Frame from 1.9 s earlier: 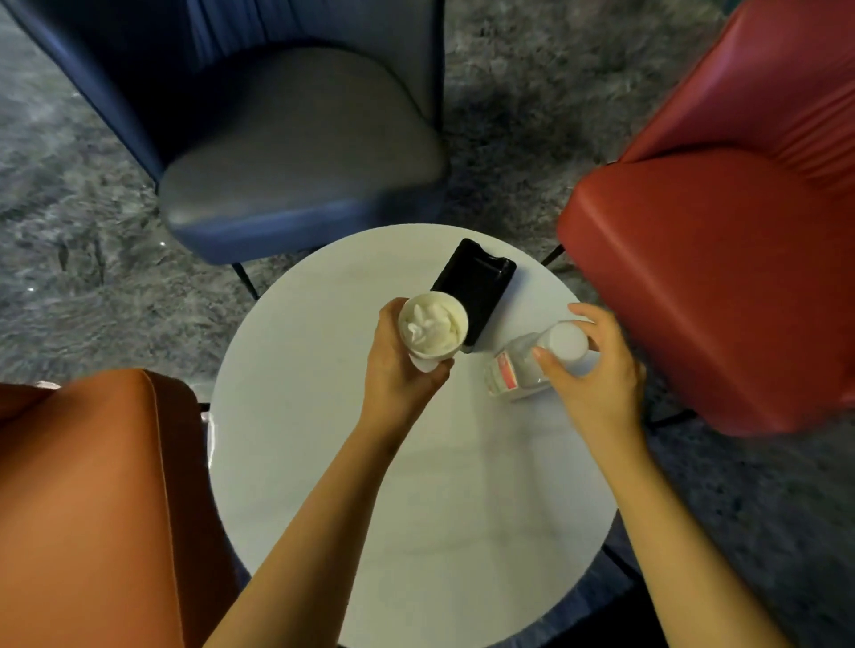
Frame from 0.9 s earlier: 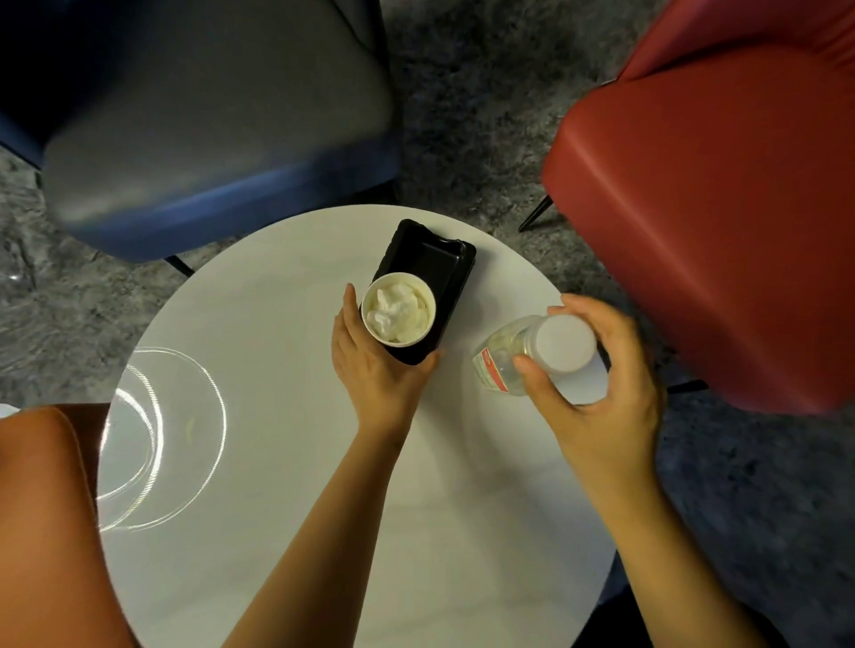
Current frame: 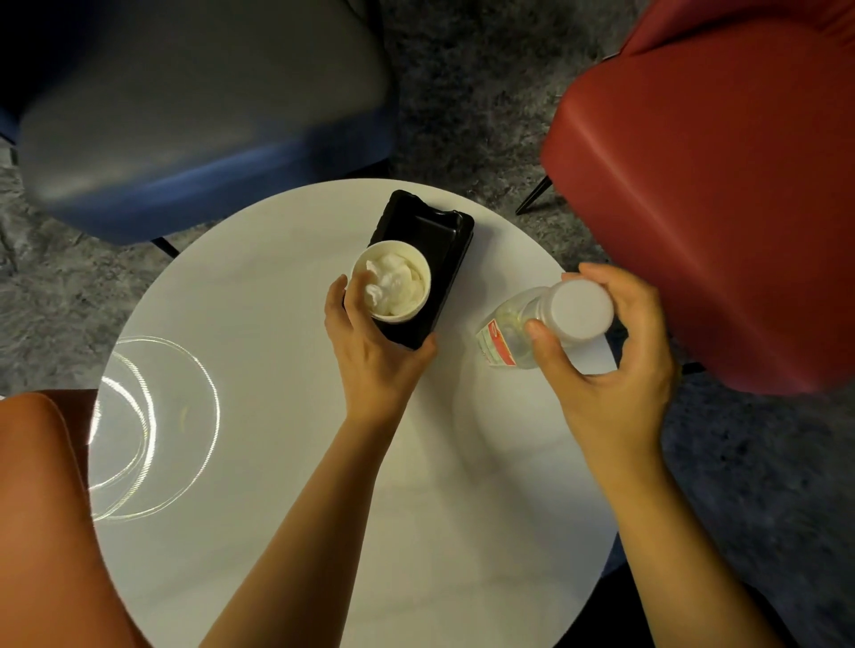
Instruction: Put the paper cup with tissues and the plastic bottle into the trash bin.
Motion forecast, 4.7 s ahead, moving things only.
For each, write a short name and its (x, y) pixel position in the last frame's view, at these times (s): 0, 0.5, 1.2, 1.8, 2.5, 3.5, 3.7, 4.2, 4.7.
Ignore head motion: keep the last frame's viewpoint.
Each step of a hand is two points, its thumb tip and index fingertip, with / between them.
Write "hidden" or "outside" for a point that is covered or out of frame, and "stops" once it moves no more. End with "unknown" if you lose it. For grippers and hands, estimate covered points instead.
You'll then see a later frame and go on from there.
stacked white paper cups with tissues: (391, 282) (183, 279) hidden hidden hidden hidden outside outside outside
clear plastic bottle with white cap: (537, 323) (368, 344) hidden hidden hidden outside outside outside outside
black plastic tray: (426, 257) (297, 219) outside hidden outside outside outside outside outside
left hand: (435, 338)/(360, 276) (295, 353)/(113, 262) unknown
right hand: (531, 316)/(584, 274) (333, 322)/(407, 204) unknown

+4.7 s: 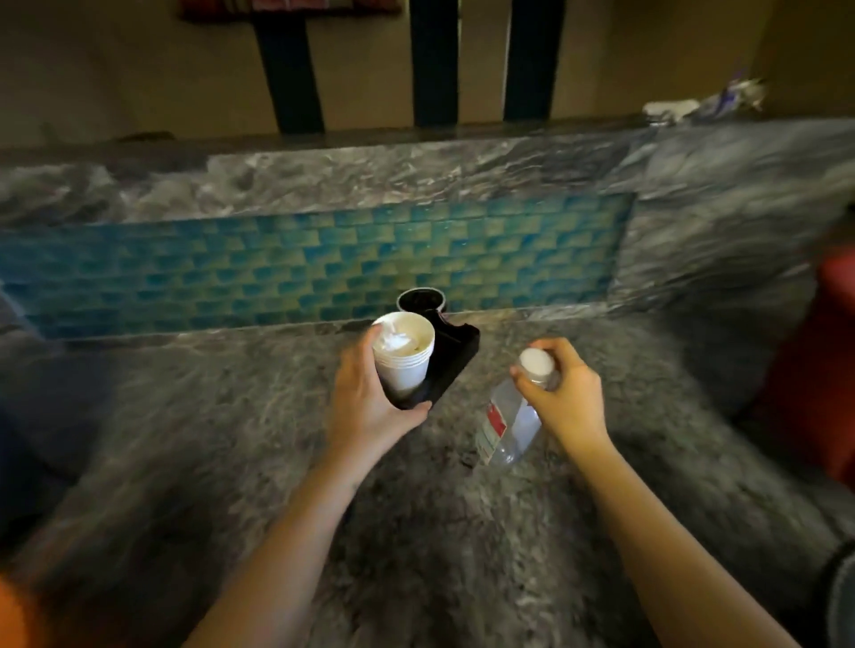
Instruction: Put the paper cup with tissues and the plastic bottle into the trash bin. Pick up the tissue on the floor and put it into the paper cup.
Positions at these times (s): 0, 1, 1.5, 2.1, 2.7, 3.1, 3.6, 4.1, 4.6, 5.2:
stacked white paper cups with tissues: (402, 351) (403, 207) (408, 226) (414, 268) (414, 268) hidden hidden hidden hidden hidden
clear plastic bottle with white cap: (512, 412) (434, 203) (429, 222) (419, 251) (419, 251) hidden hidden hidden hidden hidden
black plastic tray: (448, 353) (415, 205) (417, 223) hidden hidden hidden hidden hidden hidden hidden
left hand: (428, 404)/(381, 327) (413, 218)/(397, 201) (415, 235)/(404, 221) (417, 271)/(409, 267) (434, 195)/(438, 191) (471, 132)/(479, 121) (453, 110)/(463, 91) (275, 156)/(269, 140) (261, 201)/(252, 204) (304, 449)/(292, 492)
right hand: (511, 370)/(532, 354) (435, 199)/(443, 193) (431, 225)/(436, 219) (425, 264)/(430, 261) (443, 188)/(443, 189) (483, 133)/(490, 133) (430, 133)/(432, 125) (193, 174)/(176, 172) (179, 219)/(158, 227) (124, 488)/(69, 555)

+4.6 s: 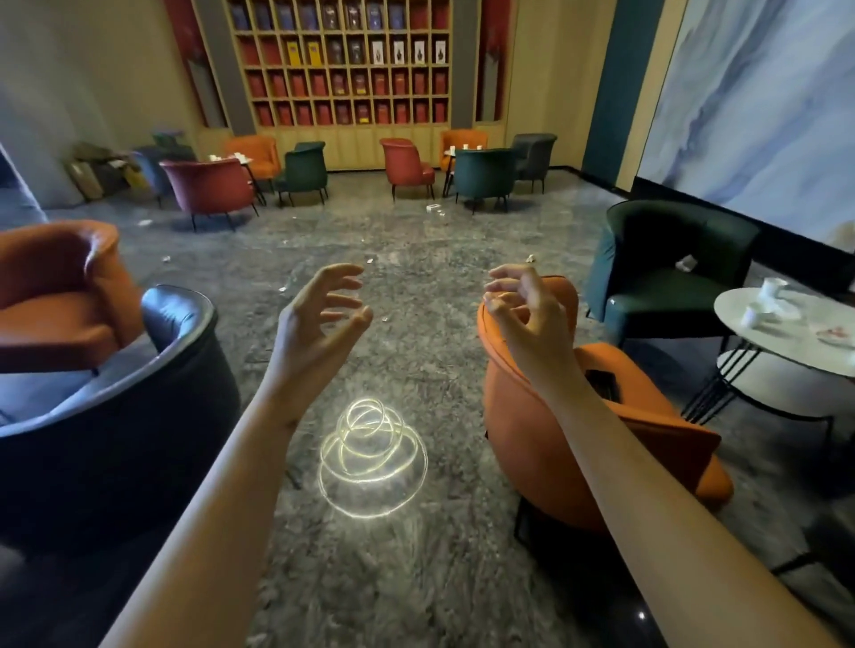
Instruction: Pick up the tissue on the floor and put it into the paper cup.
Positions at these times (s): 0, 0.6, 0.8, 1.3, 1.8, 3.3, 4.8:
small crumpled white paper scrap: (385, 318) (385, 318) (385, 318) (385, 318) (385, 318) (382, 317) (272, 211)
left hand: (375, 307)/(366, 271) (309, 227)/(308, 212) (309, 202)/(310, 192) (324, 176)/(323, 169) (335, 174)/(335, 170) (374, 305)/(375, 303) (271, 216)/(273, 212)
right hand: (487, 293)/(487, 275) (368, 225)/(372, 219) (364, 205)/(368, 201) (359, 176)/(361, 174) (360, 175)/(362, 174) (382, 319)/(382, 316) (283, 211)/(281, 209)

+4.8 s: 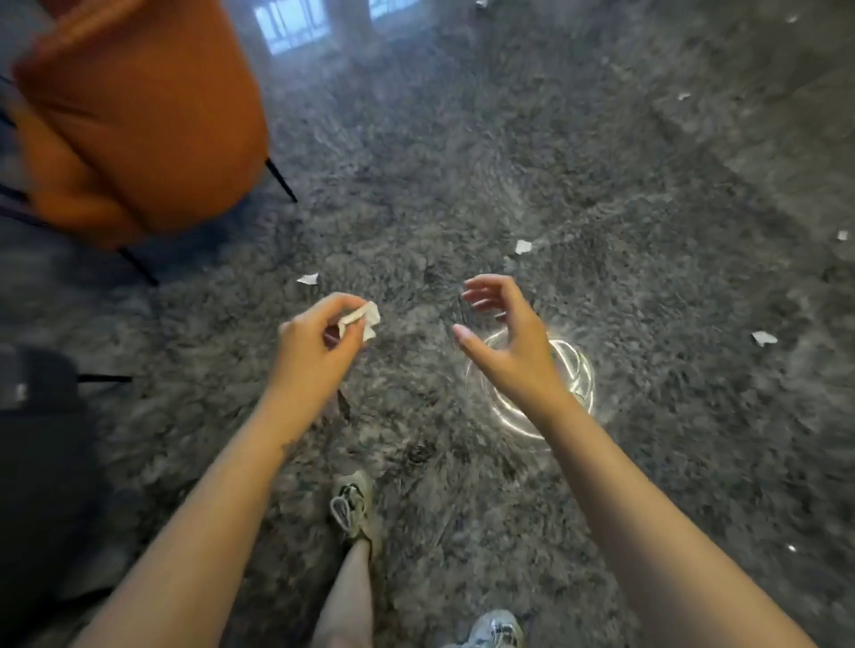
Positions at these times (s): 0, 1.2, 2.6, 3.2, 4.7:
small crumpled white paper scrap: (361, 319) (209, 183) (262, 228) hidden hidden
pointed white paper scrap: (309, 279) (309, 279) (274, 224) (279, 80) (582, 336)
left hand: (364, 318)/(376, 316) (216, 187)/(215, 177) (264, 230)/(268, 227) (280, 70)/(289, 88) (583, 333)/(578, 333)
right hand: (450, 326)/(463, 291) (265, 197)/(265, 182) (275, 228)/(275, 222) (284, 88)/(294, 80) (568, 393)/(586, 391)

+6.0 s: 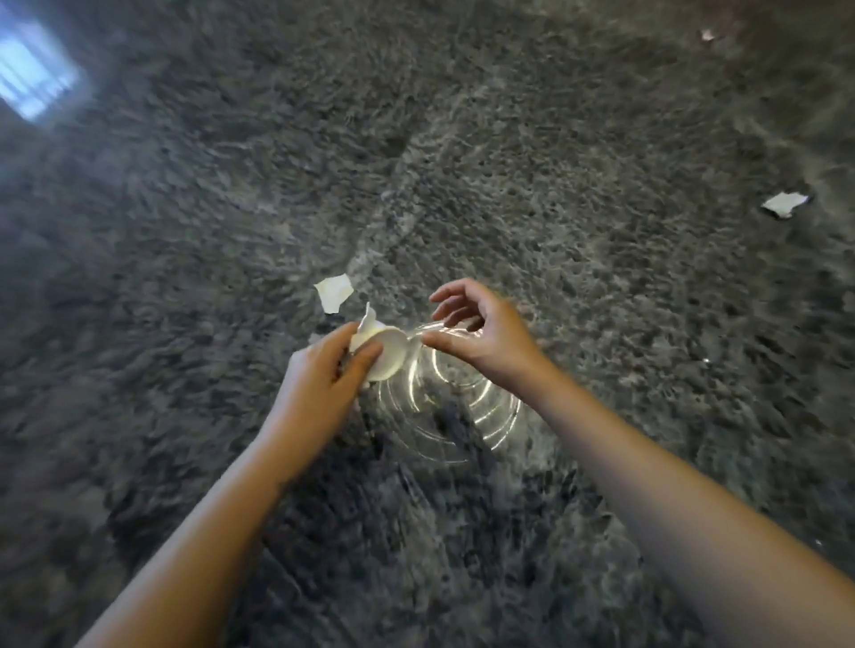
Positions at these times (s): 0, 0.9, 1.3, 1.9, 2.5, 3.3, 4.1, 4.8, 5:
pointed white paper scrap: (367, 325) (155, 397) (251, 296) hidden hidden hidden (781, 95) stops
round white paper cup bottom: (383, 353) (174, 421) (276, 318) hidden hidden hidden (804, 91) stops
folded white paper scrap: (784, 203) (784, 203) (784, 203) (784, 203) (784, 203) (784, 203) (784, 203) (826, 95) (816, 89)
left hand: (377, 343)/(377, 356) (181, 410)/(191, 407) (272, 316)/(291, 318) unknown
right hand: (416, 338)/(431, 303) (336, 294)/(342, 284) (332, 280)/(345, 260) unknown

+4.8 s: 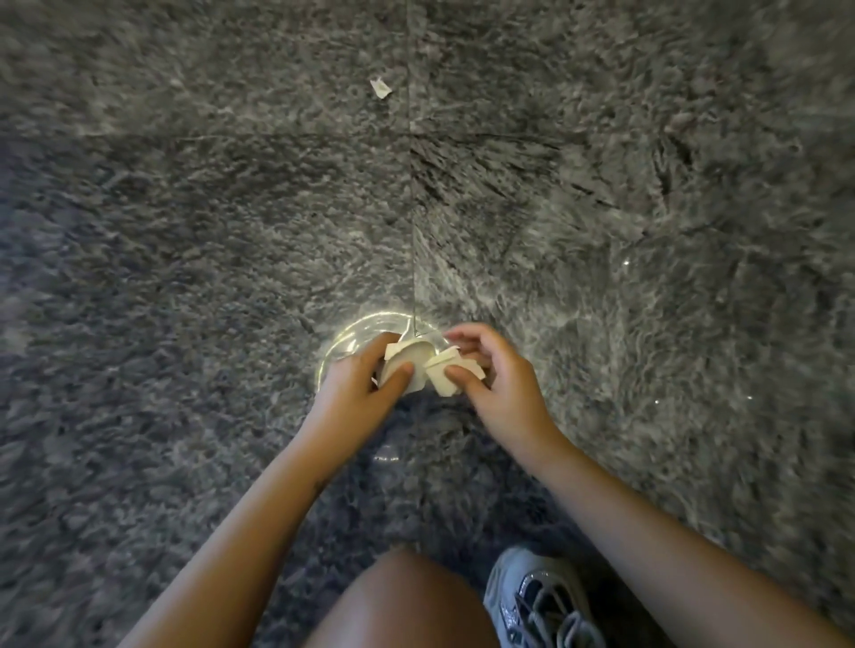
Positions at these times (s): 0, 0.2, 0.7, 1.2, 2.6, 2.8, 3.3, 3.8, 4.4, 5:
pointed white paper scrap: (399, 346) (403, 334) (402, 317) outside hidden outside outside outside outside outside
round white paper cup bottom: (412, 362) (417, 351) (420, 330) outside hidden outside outside outside outside outside
folded white paper scrap: (452, 371) (435, 359) (423, 352) (279, 26) hidden outside outside outside outside outside
tiny white paper scrap: (381, 87) (381, 87) (381, 87) (381, 87) (381, 87) (381, 87) (382, 88) outside outside hidden
left hand: (409, 364)/(409, 364) (411, 358)/(418, 340) (418, 336)/(413, 337) outside/(251, 27) unknown
right hand: (441, 368)/(440, 341) (429, 356)/(449, 337) (397, 362)/(438, 312) outside outside outside (374, 84)/(370, 70) outside outside outside

